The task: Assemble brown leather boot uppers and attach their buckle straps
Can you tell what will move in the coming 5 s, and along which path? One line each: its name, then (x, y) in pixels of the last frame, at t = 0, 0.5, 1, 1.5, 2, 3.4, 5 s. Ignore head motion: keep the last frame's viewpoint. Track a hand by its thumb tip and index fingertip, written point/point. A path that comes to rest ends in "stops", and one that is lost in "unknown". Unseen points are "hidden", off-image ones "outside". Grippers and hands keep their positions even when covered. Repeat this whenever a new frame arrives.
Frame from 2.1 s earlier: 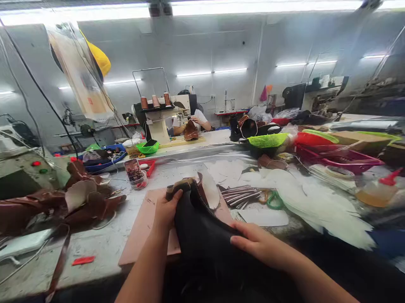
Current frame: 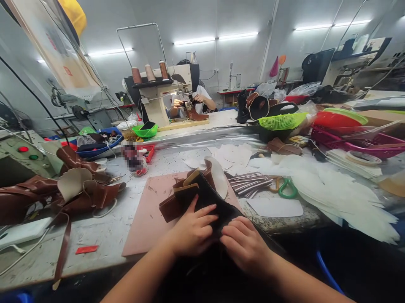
black boot lining: (218, 219) (220, 217) (207, 213) (206, 215) (239, 243) (241, 244) (245, 208)
left hand: (217, 237)/(210, 236) (215, 245)/(201, 237) (184, 200)/(179, 189) (183, 189)/(179, 189) (230, 246)/(204, 207) (227, 246)/(227, 255) unknown
right hand: (226, 242)/(222, 243) (229, 236)/(226, 232) (213, 242)/(209, 229) (220, 244)/(224, 249) (240, 236)/(235, 232) (257, 236)/(256, 243) (239, 189)/(235, 192)

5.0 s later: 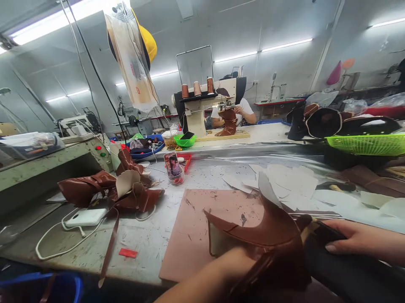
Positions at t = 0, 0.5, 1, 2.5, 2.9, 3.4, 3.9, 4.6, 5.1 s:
black boot lining: (339, 268) (290, 249) (266, 243) (277, 243) (283, 285) outside (281, 301) outside (278, 300)
brown leather boot upper: hidden (211, 253) (204, 256) (290, 280) outside outside outside hidden hidden
right hand: (322, 232)/(312, 234) (242, 237)/(233, 234) (234, 232)/(215, 216) outside outside outside outside outside outside

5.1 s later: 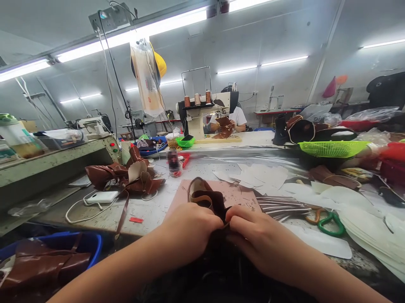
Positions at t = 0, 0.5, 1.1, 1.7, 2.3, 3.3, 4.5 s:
black boot lining: (218, 210) (212, 204) (212, 194) (227, 190) (229, 189) (233, 188) (253, 190)
brown leather boot upper: (214, 221) (210, 217) (211, 212) (223, 220) (234, 217) (237, 217) (259, 226)
left hand: (209, 232)/(215, 240) (213, 244)/(205, 234) (212, 223)/(209, 224) (218, 212)/(224, 218) (224, 214)/(221, 214) (230, 205)/(235, 209) (247, 212)/(257, 208)
right hand: (232, 233)/(231, 240) (227, 225)/(232, 230) (225, 217)/(235, 223) (233, 208)/(243, 220) (240, 214)/(226, 206) (248, 210)/(249, 209) (280, 222)/(286, 218)

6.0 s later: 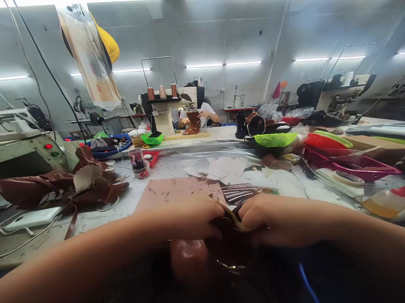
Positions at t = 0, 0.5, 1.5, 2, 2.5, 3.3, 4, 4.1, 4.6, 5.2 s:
black boot lining: (229, 219) (227, 219) (227, 215) (221, 209) (232, 194) (219, 197) (215, 226) (215, 223) (216, 182) hidden
brown leather boot upper: (214, 248) (213, 253) (210, 253) (214, 243) (216, 237) (218, 232) (220, 214) (220, 211) (199, 219) (213, 195)
left hand: (216, 236)/(221, 234) (219, 241)/(216, 244) (212, 226)/(214, 232) (205, 218)/(194, 216) (212, 216)/(195, 218) (209, 231)/(201, 202) (197, 270)/(182, 294) (192, 258)/(180, 286) (189, 206)/(188, 213) (186, 165)/(187, 169)
right hand: (255, 242)/(259, 252) (253, 249)/(248, 251) (240, 235)/(247, 236) (234, 228)/(249, 233) (241, 224)/(242, 224) (229, 225)/(234, 230) unknown

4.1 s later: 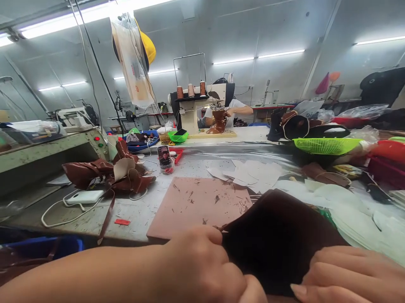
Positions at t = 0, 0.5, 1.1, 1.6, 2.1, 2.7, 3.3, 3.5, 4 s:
black boot lining: (272, 246) (258, 190) hidden hidden hidden (252, 202) (259, 206) (250, 200) (251, 200)
brown leather boot upper: (278, 231) (237, 230) (248, 202) (242, 216) (221, 216) stops
left hand: (244, 283)/outside (226, 212)/(224, 219) (218, 165)/(219, 169) (203, 197)/(202, 199) (202, 225)/(206, 216) (193, 237)/(201, 221) (193, 224)/(203, 221) (192, 222)/(201, 218) (195, 233)/(206, 223)

